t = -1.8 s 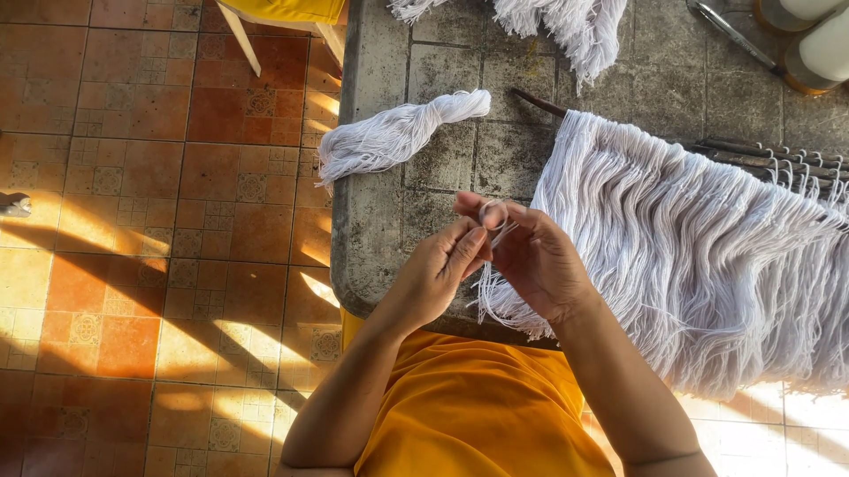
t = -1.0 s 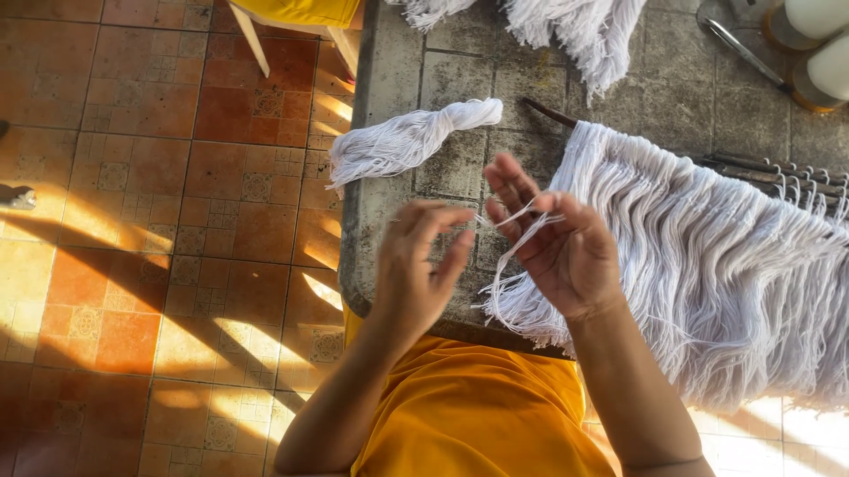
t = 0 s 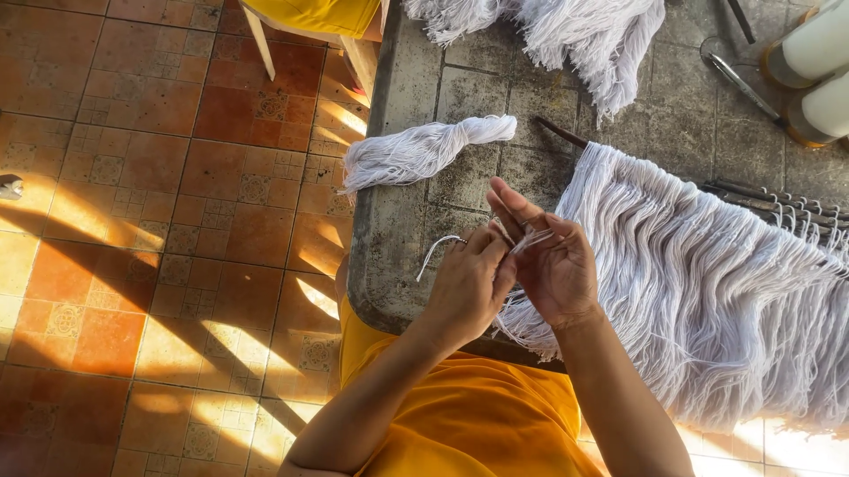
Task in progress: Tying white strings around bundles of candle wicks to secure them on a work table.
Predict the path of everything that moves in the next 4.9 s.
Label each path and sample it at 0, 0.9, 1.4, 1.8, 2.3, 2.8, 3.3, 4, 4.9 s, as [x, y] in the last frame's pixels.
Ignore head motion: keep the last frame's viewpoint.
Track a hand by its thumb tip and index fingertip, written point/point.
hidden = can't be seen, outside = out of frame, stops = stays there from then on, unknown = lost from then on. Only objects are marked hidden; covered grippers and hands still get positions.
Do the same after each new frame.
small knotted bundle of white wicks: [423, 150] [408, 143] [412, 144] [423, 148] stops
small bunch of loose white strings: [520, 242] [525, 107] [628, 166] [604, 240] [542, 231] [465, 247] [483, 247] [521, 259] [539, 298]
left hand: [515, 259]/[511, 261] [452, 160]/[457, 143] [455, 156]/[461, 153] [504, 187]/[539, 181] [401, 242]/[409, 227] [407, 255]/[393, 238] [408, 234]/[420, 226] [469, 250]/[471, 254] [516, 277]/[517, 270]
right hand: [554, 219]/[505, 190] [502, 124]/[502, 114] [567, 193]/[571, 196] [557, 261]/[556, 252] [635, 219]/[648, 218] [442, 279]/[444, 258] [440, 262]/[440, 258] [512, 248]/[550, 264] [523, 309]/[518, 299]

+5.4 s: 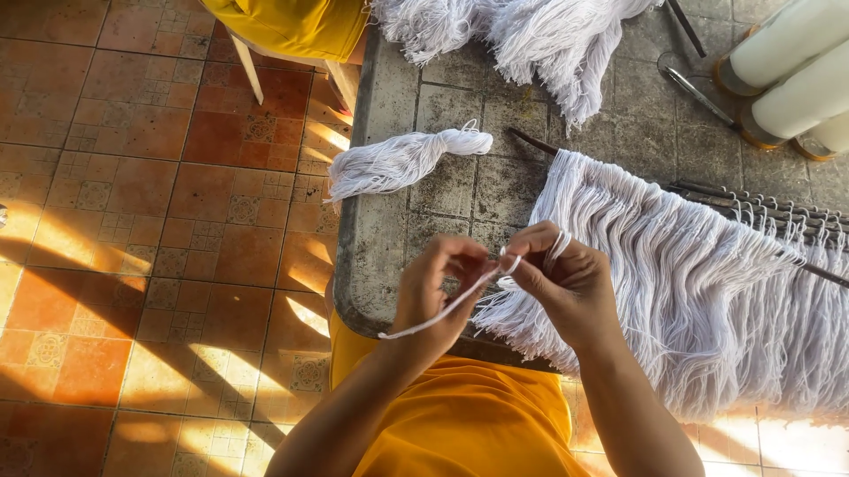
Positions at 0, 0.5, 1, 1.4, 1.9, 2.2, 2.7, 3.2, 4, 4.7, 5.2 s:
small bunch of loose white strings: [511, 268] [518, 253] [516, 244] [501, 257] [504, 258] [505, 253] [501, 258] [518, 257] [519, 160] [549, 171] [511, 158]
left hand: [486, 275]/[478, 259] [492, 250]/[493, 252] [498, 253]/[498, 253] [476, 242]/[473, 241] [473, 244]/[462, 234] [482, 248]/[481, 238] [487, 237]/[501, 228] [459, 197]/[458, 192] [434, 195]/[436, 182] stops
right hand: [496, 264]/[501, 259] [499, 263]/[507, 258] [519, 245]/[507, 256] [502, 246]/[494, 257] [506, 245]/[492, 256] [484, 263]/[485, 258] [525, 231]/[482, 247] [556, 214]/[533, 229] [486, 176]/[495, 171] [524, 189]/[525, 193] [485, 177]/[490, 173]

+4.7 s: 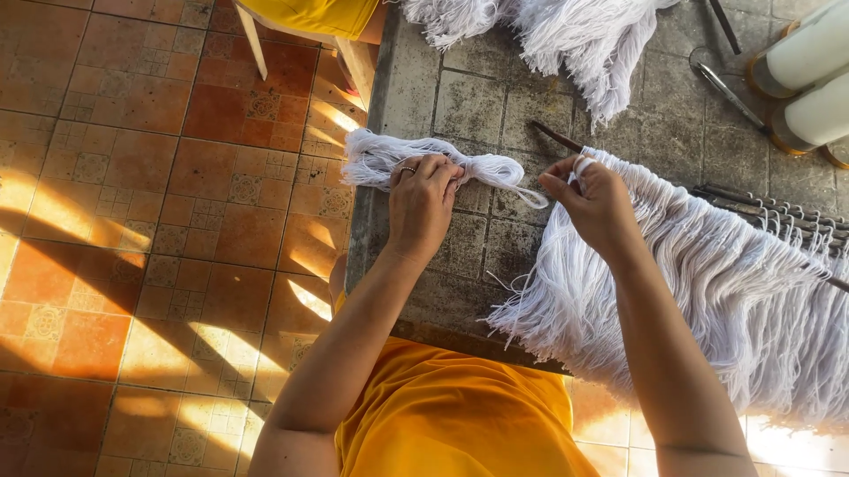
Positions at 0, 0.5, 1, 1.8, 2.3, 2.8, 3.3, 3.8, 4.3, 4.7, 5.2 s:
small bunch of loose white strings: [578, 170] [537, 153] [553, 152] [547, 181] [615, 236] [553, 229] [517, 233] [487, 241] [620, 198] [535, 239] [544, 253]
left hand: [455, 187]/[459, 177] [453, 187]/[459, 177] [454, 187]/[460, 176] [453, 182]/[460, 172] [546, 211]/[574, 230] [415, 230]/[422, 218] [408, 227]/[402, 227] [439, 254]/[424, 254] [424, 227]/[446, 227] [476, 235]/[485, 232] [499, 273]/[517, 256]
right hand: [551, 187]/[551, 191] [508, 172]/[513, 168] [519, 165]/[527, 169] [511, 207]/[515, 204] [562, 248]/[571, 244] [619, 208]/[623, 205] [610, 216]/[568, 243] [446, 272]/[440, 246] [640, 174]/[654, 183] [515, 243]/[523, 248] [483, 272]/[477, 265]

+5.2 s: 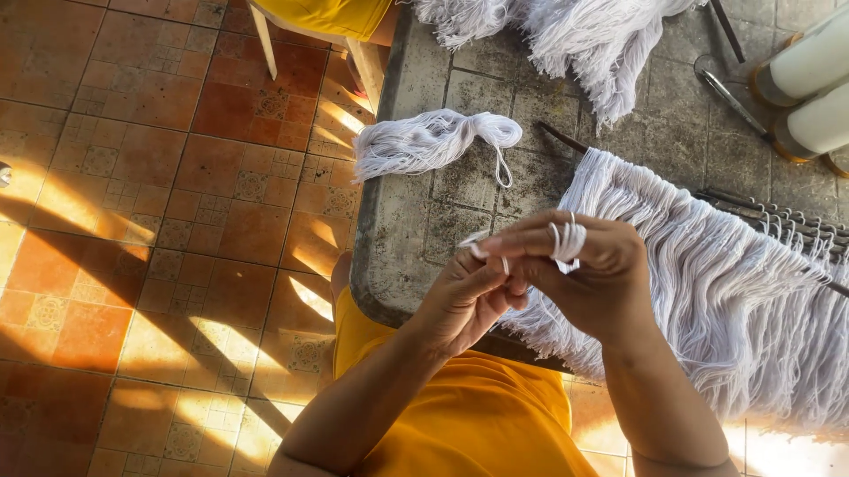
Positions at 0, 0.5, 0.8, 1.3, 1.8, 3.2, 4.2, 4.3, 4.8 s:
small bunch of loose white strings: [550, 245] [541, 261] [540, 259] [549, 248] [544, 248] [531, 248] [528, 264] [527, 264] [533, 259]
left hand: [505, 267]/[523, 251] [529, 257]/[536, 248] [515, 245]/[520, 205] [530, 255]/[527, 247] [533, 260]/[531, 251] [514, 250]/[513, 244] [502, 243]/[494, 226] stops
right hand: [491, 261]/[487, 252] [525, 261]/[529, 256] [541, 238]/[543, 241] [532, 250]/[541, 249] [541, 256]/[539, 256] [530, 247]/[520, 258] [549, 252]/[530, 258] [549, 254]/[529, 257] [530, 250]/[524, 248]

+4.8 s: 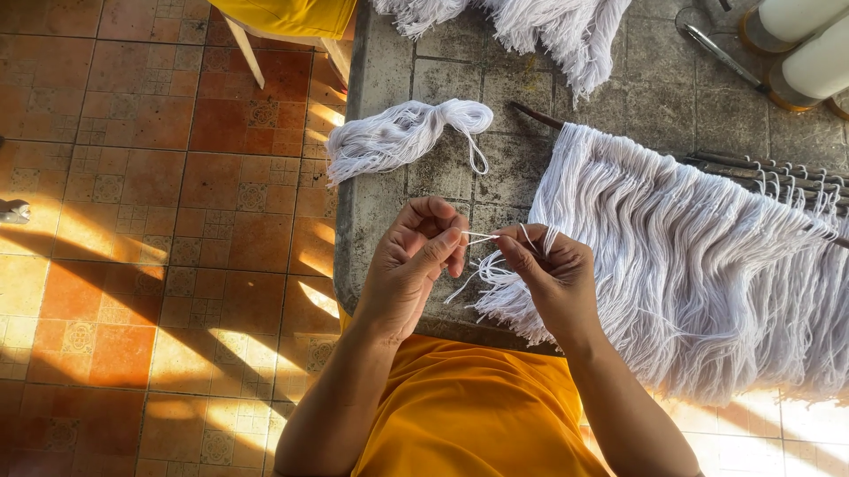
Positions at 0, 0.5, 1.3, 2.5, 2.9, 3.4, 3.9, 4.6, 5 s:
small bunch of loose white strings: [497, 246] [502, 242] [511, 232] [509, 218] [509, 222] [510, 227] [545, 170] [593, 176] [520, 214]
left hand: [455, 231]/[452, 214] [458, 243]/[461, 216] [498, 233]/[494, 222] [463, 161]/[456, 152] [457, 151]/[459, 154] [454, 154]/[454, 158] [460, 139]/[463, 136] [513, 245]/[547, 253] [384, 221]/[388, 216]
right hand: [495, 238]/[491, 236] [493, 244]/[497, 247] [546, 212]/[505, 192] [464, 155]/[472, 151] [467, 152]/[472, 146] [486, 145]/[489, 144] [546, 171]/[541, 164] [545, 191]/[543, 187] [599, 179]/[602, 181]

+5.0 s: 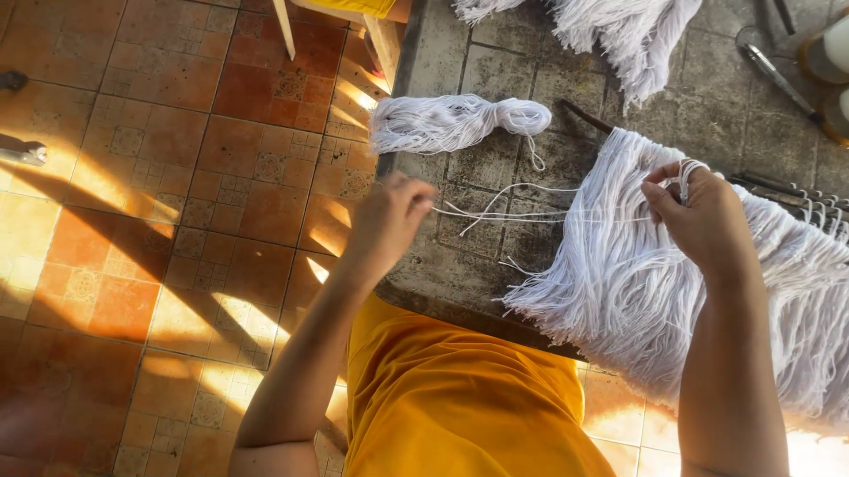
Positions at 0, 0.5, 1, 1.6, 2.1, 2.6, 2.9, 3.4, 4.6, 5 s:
small bunch of loose white strings: [564, 212] [511, 213] [498, 208] [497, 209] [496, 208] [497, 209] [497, 210] [479, 207] [544, 218] [546, 220]
left hand: [425, 203]/[429, 199] [443, 213]/[436, 212] [421, 197]/[413, 202] [424, 207]/[415, 208] [426, 208]/[417, 205] [420, 205]/[410, 209] [415, 210]/[408, 211] [425, 212]/[416, 210] [540, 231]/[536, 224] [542, 236]/[539, 230]
right hand: [648, 187]/[650, 189] [538, 214]/[536, 202] [488, 231]/[500, 219] [485, 230]/[498, 217] [484, 230]/[499, 214] [486, 229]/[501, 216] [484, 229]/[500, 217] [462, 221]/[468, 207] [614, 194]/[588, 219] [542, 227]/[533, 214]

